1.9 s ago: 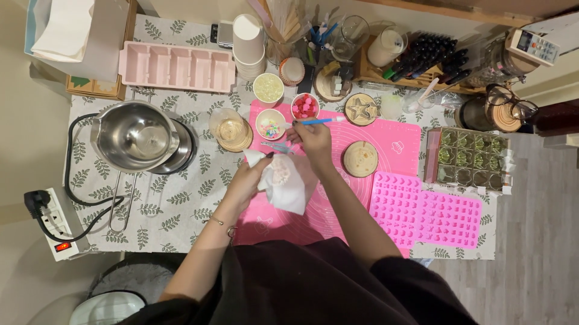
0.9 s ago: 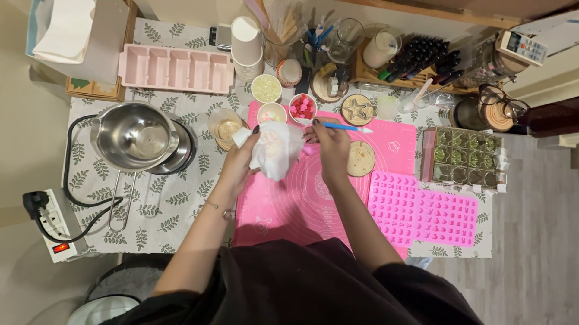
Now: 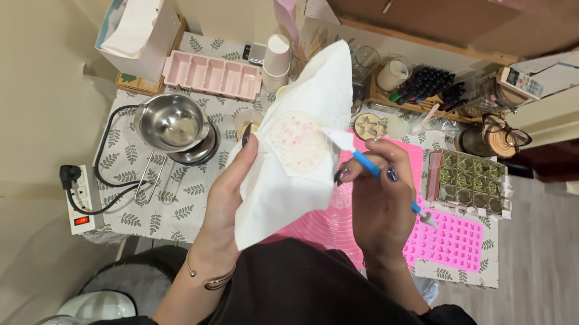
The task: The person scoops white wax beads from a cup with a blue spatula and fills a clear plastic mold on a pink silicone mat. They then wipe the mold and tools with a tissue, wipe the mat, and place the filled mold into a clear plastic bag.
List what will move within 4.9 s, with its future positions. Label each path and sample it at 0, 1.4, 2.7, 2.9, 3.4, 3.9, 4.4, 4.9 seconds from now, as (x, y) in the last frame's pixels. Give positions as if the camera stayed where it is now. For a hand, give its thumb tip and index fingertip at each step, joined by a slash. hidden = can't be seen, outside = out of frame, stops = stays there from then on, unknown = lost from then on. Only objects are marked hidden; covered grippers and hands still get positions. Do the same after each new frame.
white tissue: (294, 149) (316, 211) (325, 173) (330, 172) (394, 175) (363, 185) (319, 186) (312, 203)
blue spatula with white tips: (380, 175) (357, 220) (401, 143) (403, 144) (411, 207) (374, 233) (365, 242) (327, 264)
thin speckled wax disc: (298, 143) (338, 213) (405, 135) hidden hidden hidden hidden hidden
left hand: (251, 141)/(293, 133) (301, 200)/(313, 196) (315, 173)/(317, 167) (318, 166)/(321, 161) (351, 155)/(394, 153) (344, 194)/(353, 197) (296, 195)/(310, 189) (290, 197)/(297, 201)
right hand: (391, 172)/(371, 145) (331, 232)/(352, 201) (391, 132)/(418, 139) (394, 142)/(421, 148) (413, 199)/(401, 191) (366, 224)/(365, 213) (367, 236)/(356, 225) (347, 271)/(341, 240)

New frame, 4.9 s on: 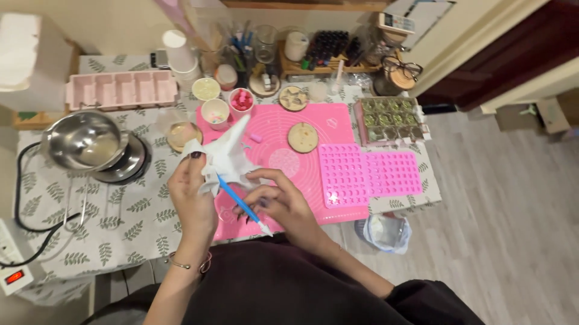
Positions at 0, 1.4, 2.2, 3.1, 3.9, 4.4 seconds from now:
white tissue: (224, 161) (252, 161) (238, 180) (165, 181) (180, 152) (165, 144)
blue spatula with white tips: (240, 202) (246, 212) (218, 234) hidden hidden (173, 175)
left hand: (199, 160)/(209, 162) (236, 161)/(245, 160) (224, 192)/(230, 188) (165, 194)/(175, 180) (169, 166)/(181, 164) (151, 147)/(153, 138)
right hand: (260, 202)/(249, 179) (269, 169)/(262, 150) (263, 177)/(256, 176) (189, 179)/(177, 161) (179, 197)/(185, 183) (170, 184)/(186, 162)

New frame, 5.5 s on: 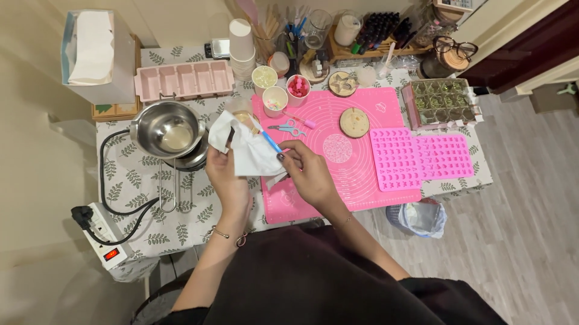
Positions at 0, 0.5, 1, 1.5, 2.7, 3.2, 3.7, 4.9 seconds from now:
white tissue: (247, 149) (242, 137) (258, 147) (251, 138) (321, 150) (333, 163) (336, 155) (298, 149)
blue spatula with white tips: (272, 144) (272, 150) (268, 154) (277, 150) (404, 121) (415, 70) (398, 64) (384, 66)
left hand: (235, 142)/(230, 128) (237, 137)/(235, 127) (251, 142)/(256, 139) (233, 135)/(241, 128) (312, 145)/(313, 163) (320, 151)/(320, 149) (331, 154)/(322, 147) (290, 176)/(273, 162)
right hand: (282, 158)/(280, 149) (283, 161)/(278, 153) (278, 165)/(270, 162) (284, 159)/(278, 159) (411, 122)/(408, 117) (419, 75)/(418, 75) (402, 65)/(406, 63) (306, 138)/(306, 134)

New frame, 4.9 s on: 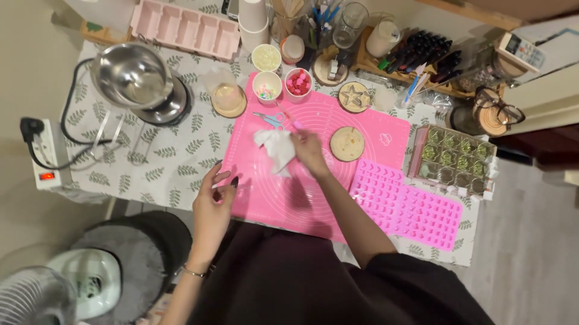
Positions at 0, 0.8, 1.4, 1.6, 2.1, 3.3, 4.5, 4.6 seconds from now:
white tissue: (276, 148) (245, 151) (296, 182) (310, 183) (303, 179) (242, 183) (280, 199) (288, 210)
left hand: (230, 185)/(219, 164) (254, 189)/(249, 134) (288, 195)/(289, 179) (286, 175)/(275, 158) (264, 175)/(257, 176) (210, 160)/(212, 166) (260, 183)/(270, 178) (266, 183)/(274, 183)
right hand: (288, 140)/(292, 134) (277, 167)/(284, 156) (320, 189)/(319, 183) (326, 185)/(339, 174) (330, 185)/(346, 173) (296, 168)/(288, 164) (289, 183)/(283, 175) (300, 188)/(290, 182)

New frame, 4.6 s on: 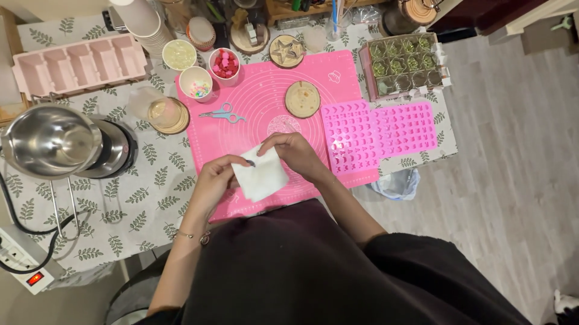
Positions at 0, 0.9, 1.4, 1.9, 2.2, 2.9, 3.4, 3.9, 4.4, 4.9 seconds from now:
white tissue: (260, 173) (274, 143) (257, 131) stops
plain round wooden coaster: (302, 99) (304, 94) (250, 149) (256, 139) stops
paper cup of pastel wax pieces: (195, 82) (195, 82) (195, 82) (195, 82) (195, 82) (200, 81) (198, 85) (226, 117) (230, 118) (237, 122)
left hand: (238, 167)/(247, 163) (262, 155)/(252, 146) (218, 165)/(205, 154) (248, 121)/(235, 107) (227, 106)/(189, 99) (215, 88)/(183, 80) (215, 85)/(184, 80) (242, 121)/(208, 109) (247, 125)/(214, 111) (247, 130)/(220, 112)
right hand: (272, 155)/(260, 154) (299, 114)/(308, 76) (252, 173)/(245, 134) (262, 83)/(259, 74) (262, 80)/(263, 77) (207, 81)/(202, 74) (274, 92)/(272, 89) (267, 115)/(266, 106) (267, 107)/(268, 105) (245, 126)/(239, 121)

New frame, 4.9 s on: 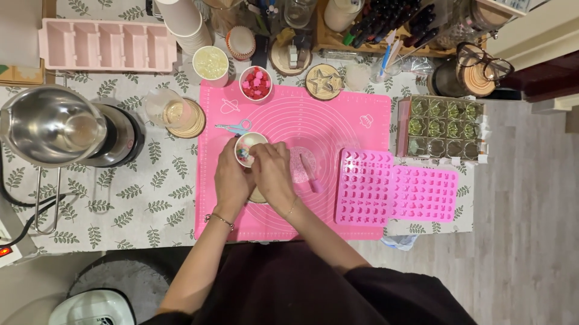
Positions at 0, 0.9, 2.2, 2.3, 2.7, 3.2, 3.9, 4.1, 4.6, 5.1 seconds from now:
light blue scissors: (235, 128) (235, 128) outside hidden hidden hidden hidden hidden hidden hidden
paper cup of pastel wax pieces: (251, 150) (253, 151) (228, 103) (232, 101) (235, 99) (234, 100) (231, 76) stops
left hand: (258, 162)/(235, 137) (264, 166)/(242, 137) (246, 115)/(214, 90) (248, 112)/(215, 87) (248, 112)/(217, 85) (250, 116)/(207, 81) outside outside (21, 116)/(26, 123) (83, 131)/(91, 137)
right hand: (257, 161)/(252, 154) (258, 156)/(255, 150) outside outside outside outside (33, 112)/(29, 121) outside outside outside

